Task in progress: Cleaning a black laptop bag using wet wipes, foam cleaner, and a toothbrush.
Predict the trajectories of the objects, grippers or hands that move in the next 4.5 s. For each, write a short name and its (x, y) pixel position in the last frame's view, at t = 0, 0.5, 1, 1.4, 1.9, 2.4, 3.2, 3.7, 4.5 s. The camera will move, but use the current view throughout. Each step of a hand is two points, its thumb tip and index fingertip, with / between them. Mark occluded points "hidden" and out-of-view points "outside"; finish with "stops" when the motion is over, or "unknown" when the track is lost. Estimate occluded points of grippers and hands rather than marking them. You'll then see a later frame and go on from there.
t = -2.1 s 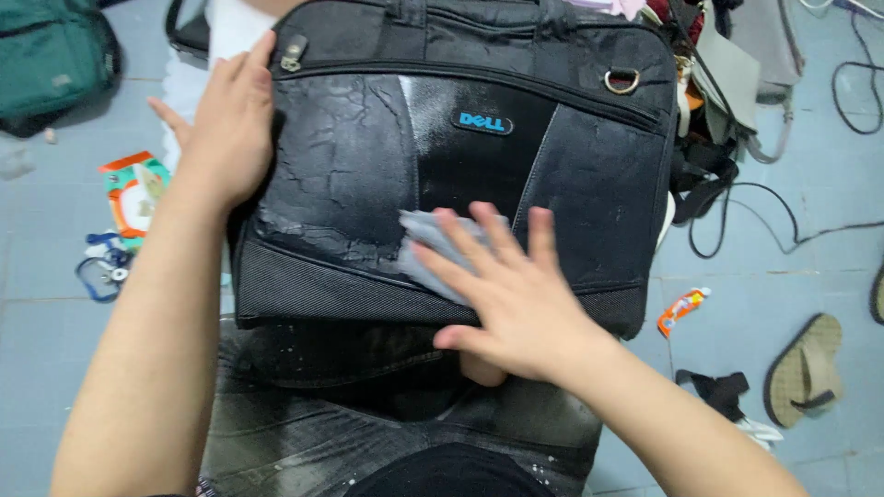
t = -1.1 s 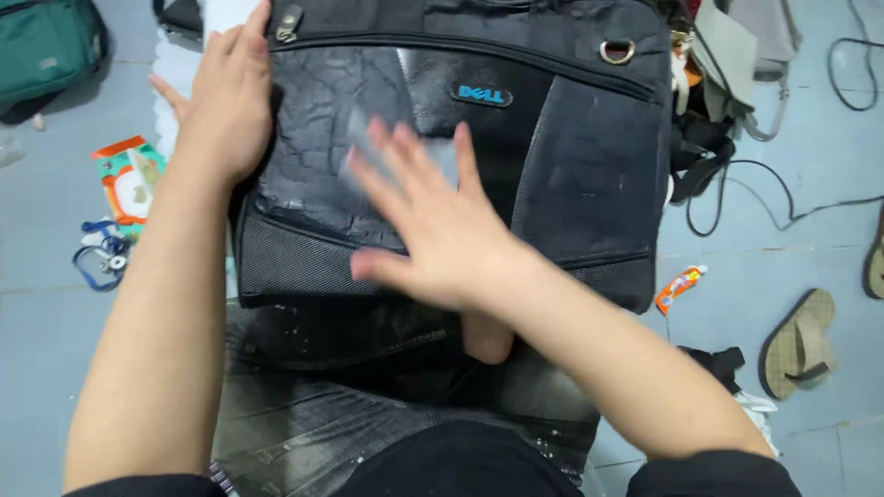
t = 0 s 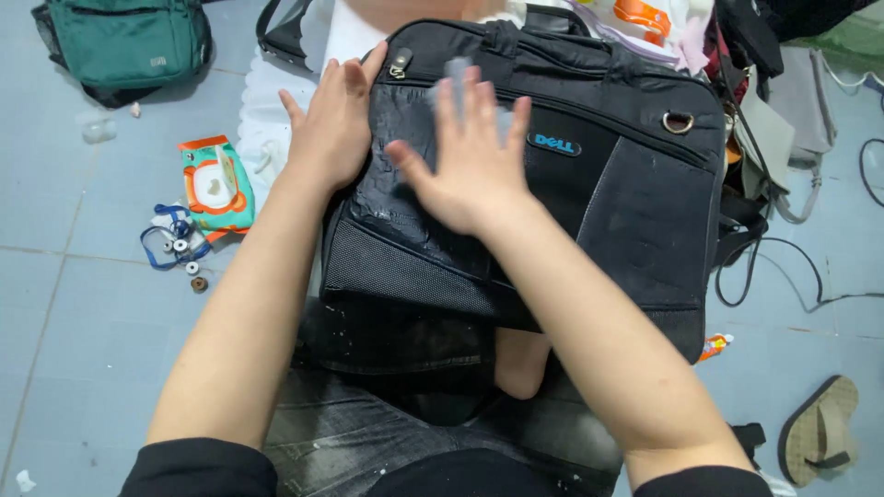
black Dell laptop bag: (525, 191) (529, 183) (521, 201) (520, 194) (519, 180) (504, 195) (521, 187) (542, 176) (512, 189)
gray and pink cleaning cloth: (463, 99) (462, 230) (673, 209) (537, 102) (389, 99) (575, 128) (502, 254) (395, 144) (621, 147)
left hand: (366, 77)/(382, 46) (379, 75)/(386, 48) (387, 84)/(385, 61) (373, 79)/(376, 54) (340, 56)/(378, 36) (360, 68)/(375, 43) (378, 82)/(374, 52) (330, 69)/(388, 60) (384, 89)/(379, 55)
right hand: (395, 151)/(446, 85) (444, 316)/(438, 235) (633, 244)/(669, 190) (495, 143)/(521, 93) (355, 164)/(370, 92) (553, 184)/(562, 124) (495, 352)/(466, 264) (383, 210)/(362, 155) (598, 194)/(600, 134)

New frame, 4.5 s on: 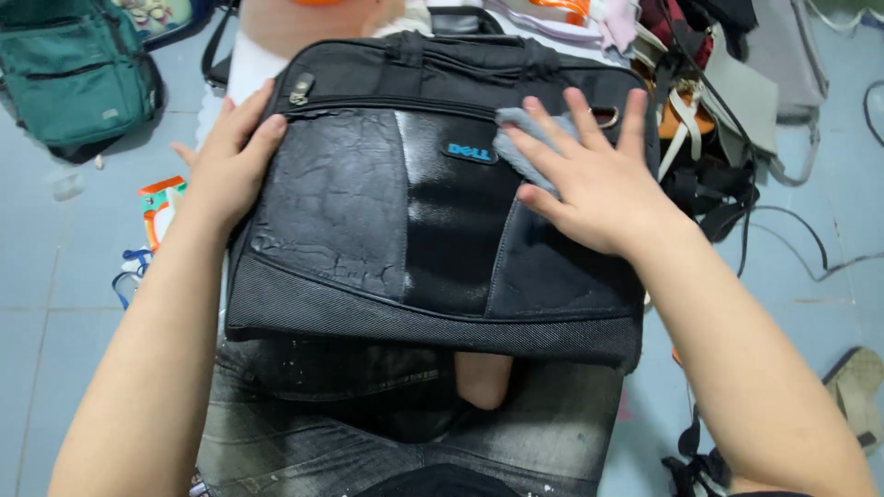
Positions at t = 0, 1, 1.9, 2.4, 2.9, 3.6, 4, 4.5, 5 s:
black Dell laptop bag: (442, 200) (461, 186) (431, 212) (432, 205) (442, 202) (464, 193) (450, 203) (453, 200) (453, 209)
gray and pink cleaning cloth: (532, 144) (355, 238) (411, 128) (573, 164) (584, 258) (448, 239) (461, 299) (606, 238) (595, 238)
left hand: (280, 125)/(274, 88) (275, 119)/(284, 89) (296, 140)/(274, 90) (277, 137)/(267, 94) (283, 138)/(275, 94) (294, 136)/(284, 98) (292, 135)/(285, 98) (290, 137)/(282, 97) (295, 146)/(287, 104)
right hand: (516, 196)/(512, 132) (336, 329)/(309, 244) (401, 171)/(399, 114) (550, 208)/(562, 146) (556, 309)/(570, 262) (425, 313)/(437, 254) (490, 330)/(465, 297) (648, 219)/(659, 200) (549, 293)/(575, 224)

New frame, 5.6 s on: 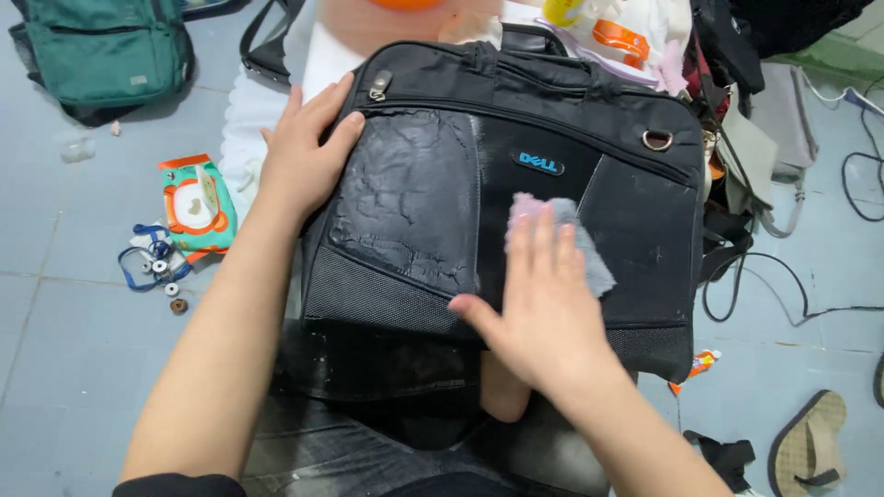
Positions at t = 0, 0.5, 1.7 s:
gray and pink cleaning cloth: (557, 242) (436, 156) outside
right hand: (453, 301)/(524, 211) (368, 213)/(399, 137) outside

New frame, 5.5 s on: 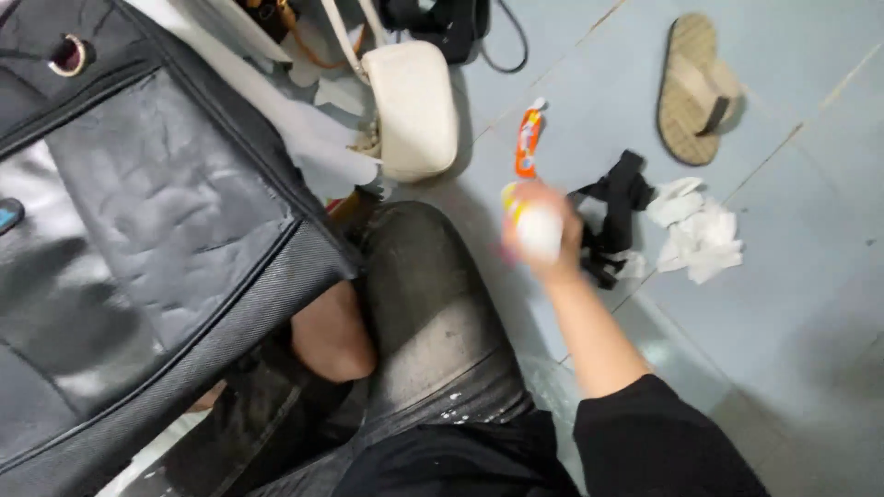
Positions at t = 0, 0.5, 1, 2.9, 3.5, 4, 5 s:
yellow and white foam cleaner pump bottle: (532, 221) (518, 247) (539, 250) hidden (271, 304) (217, 269) (319, 175)
right hand: (498, 205)/(516, 197) (485, 240)/(501, 221) (510, 244)/(521, 227) unknown

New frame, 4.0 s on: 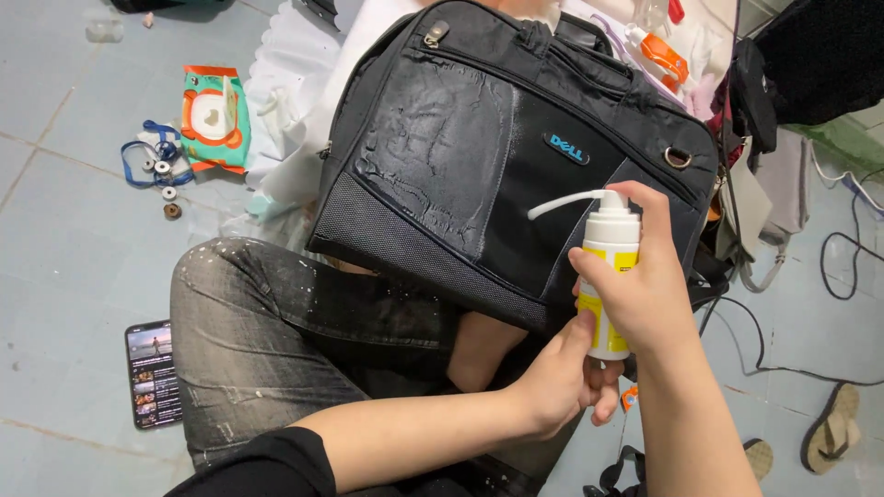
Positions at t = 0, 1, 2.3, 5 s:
yellow and white foam cleaner pump bottle: (608, 283) (696, 306) (533, 152) (666, 120)
left hand: (583, 305)/(625, 328) (452, 351)/(472, 385) (454, 342)/(475, 379) (444, 366)/(472, 375)
right hand: (581, 264)/(614, 190) (670, 291)/(692, 230) (491, 155)/(476, 90) (644, 126)/(657, 55)

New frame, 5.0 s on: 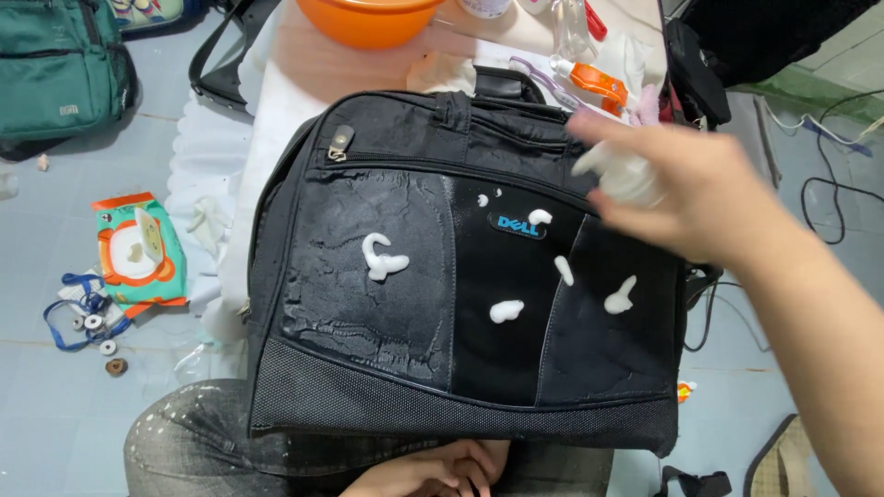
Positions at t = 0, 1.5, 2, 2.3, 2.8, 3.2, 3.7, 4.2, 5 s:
black Dell laptop bag: (477, 273) (477, 273) (461, 306) (467, 312) (466, 312) (474, 320) (466, 321) (476, 320) (466, 328)
yellow and white foam cleaner pump bottle: (628, 179) (622, 45) (622, 45) (622, 45) hidden hidden hidden hidden hidden
purple toothbrush: (550, 86) (547, 130) (681, 324) (639, 389) (604, 459) (663, 406) (640, 415) (628, 407) (659, 414)
left hand: (456, 473)/(489, 472) outside (462, 488)/(473, 420) (442, 456)/(453, 412) (382, 447)/(411, 371) (381, 454)/(403, 375) (367, 438)/(399, 376) (367, 439)/(400, 373) (357, 444)/(395, 380)
right hand: (608, 197)/(603, 125) (587, 159)/(586, 144) (716, 373)/(692, 324) (683, 438)/(648, 390) outside/(619, 464) (689, 465)/(673, 419) (671, 475)/(651, 421) (676, 490)/(655, 439) (682, 467)/(670, 426)

